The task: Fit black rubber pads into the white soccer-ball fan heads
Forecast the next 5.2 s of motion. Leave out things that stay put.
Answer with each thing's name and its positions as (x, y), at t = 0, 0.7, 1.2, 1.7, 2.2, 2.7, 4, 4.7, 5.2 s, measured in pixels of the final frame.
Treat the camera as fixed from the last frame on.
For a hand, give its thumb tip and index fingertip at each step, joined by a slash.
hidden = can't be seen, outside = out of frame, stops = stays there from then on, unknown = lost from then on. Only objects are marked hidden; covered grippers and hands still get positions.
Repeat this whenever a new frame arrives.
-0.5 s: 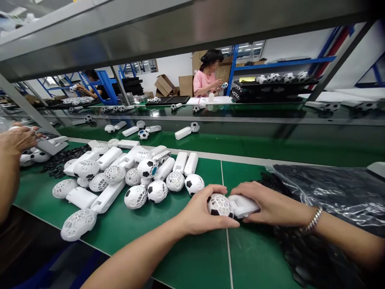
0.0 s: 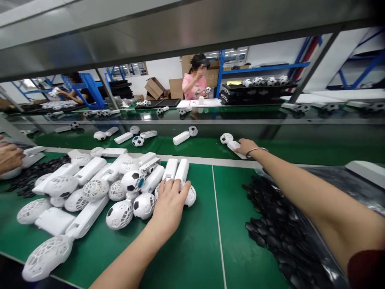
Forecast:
white soccer-ball fan: (232, 145) outside stops
white soccer-ball fan: (185, 185) (228, 232) (226, 213) (222, 221) (236, 232) (234, 232) (230, 222) (225, 221) (225, 220)
black rubber pad: hidden hidden hidden hidden (262, 240) (250, 248) hidden hidden hidden
left hand: (174, 201)/(189, 183) (242, 248)/(226, 217) (237, 213)/(215, 207) (216, 225)/(222, 205) (224, 242)/(243, 212) (242, 249)/(241, 208) (219, 223)/(244, 213) (225, 238)/(239, 211) (245, 250)/(236, 210)
right hand: (233, 149)/(237, 142) (257, 230)/(253, 227) (250, 229)/(251, 225) (274, 226)/(261, 217) (270, 243)/(261, 239) (255, 251)/(253, 250) (262, 232)/(258, 232) (257, 248)/(252, 248) (243, 242)/(249, 245)

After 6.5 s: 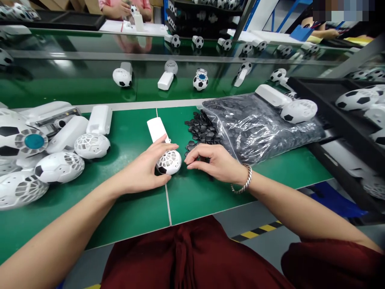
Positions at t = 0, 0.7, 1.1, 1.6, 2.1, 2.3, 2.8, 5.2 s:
white soccer-ball fan: (165, 151) (167, 150) (166, 149) (160, 149) (158, 149) (157, 147) (156, 147) hidden
left hand: (169, 176)/(177, 149) (175, 171)/(179, 153) (177, 173)/(177, 152) (155, 171)/(167, 152) (149, 169)/(160, 147) (148, 168)/(158, 145) (158, 159)/(155, 150) unknown
right hand: (187, 166)/(187, 165) (190, 146)/(192, 146) (202, 165)/(199, 163) (192, 157)/(190, 160) (169, 153)/(170, 153) (165, 154)/(161, 155) (154, 158)/(154, 154) unknown

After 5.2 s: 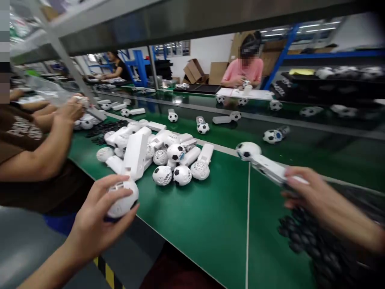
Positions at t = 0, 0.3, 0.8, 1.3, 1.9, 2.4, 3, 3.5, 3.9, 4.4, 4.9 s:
white soccer-ball fan: (128, 177) (183, 181) (262, 263) outside (252, 235) (252, 225) (250, 226) (249, 225) (250, 226) (250, 228) (254, 229)
black rubber pad: hidden hidden hidden hidden hidden hidden (308, 244) (292, 250) (301, 267) (270, 254) (268, 250)
left hand: (132, 199)/(133, 192) (177, 214)/(188, 220) outside outside (259, 254)/(264, 217) (257, 242)/(264, 208) (257, 241)/(263, 207) (259, 243)/(264, 209) (257, 242)/(265, 210) (266, 253)/(265, 212) (265, 249)/(266, 214)

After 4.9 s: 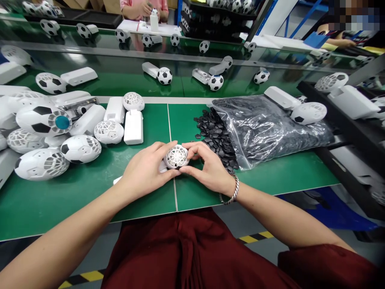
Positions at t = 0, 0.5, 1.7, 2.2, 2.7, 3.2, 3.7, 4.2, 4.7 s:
white soccer-ball fan: (168, 161) (170, 159) (186, 173) (175, 157) (176, 154) stops
black rubber pad: hidden hidden hidden (201, 160) (191, 171) (187, 173) (186, 169) (187, 172) (188, 173)
left hand: (179, 169)/(177, 143) (179, 170)/(176, 143) (179, 176)/(206, 167) (165, 160)/(190, 150) (187, 178)/(190, 145) (192, 180)/(189, 145) (191, 173)/(191, 148) (190, 174)/(188, 147) (188, 173)/(188, 148)
right hand: (181, 170)/(189, 163) (180, 169)/(184, 152) (200, 152)/(203, 154) (206, 161)/(204, 161) (196, 171)/(191, 173) (191, 173)/(187, 175) (187, 171)/(188, 151) (193, 172)/(186, 171) (193, 175)/(189, 175)

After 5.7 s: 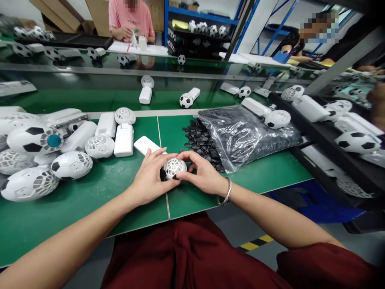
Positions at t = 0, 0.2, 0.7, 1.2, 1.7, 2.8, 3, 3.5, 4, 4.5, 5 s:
white soccer-ball fan: (164, 161) (168, 163) (166, 159) (164, 155) (166, 155) (164, 153) stops
left hand: (181, 182)/(178, 158) (180, 187)/(180, 159) (168, 180)/(176, 159) (170, 180)/(172, 155) (171, 176)/(173, 155) (163, 172)/(168, 153) (162, 170)/(165, 151) (159, 169)/(164, 148) (165, 166)/(162, 147) (165, 161)/(163, 148) (166, 161)/(164, 148)
right hand: (179, 171)/(179, 159) (183, 155)/(181, 152) (182, 151)/(180, 152) (170, 174)/(174, 173) (169, 174)/(176, 171) (187, 148)/(185, 146) (186, 149)/(186, 150) (173, 158)/(171, 154) (166, 161)/(164, 162) stops

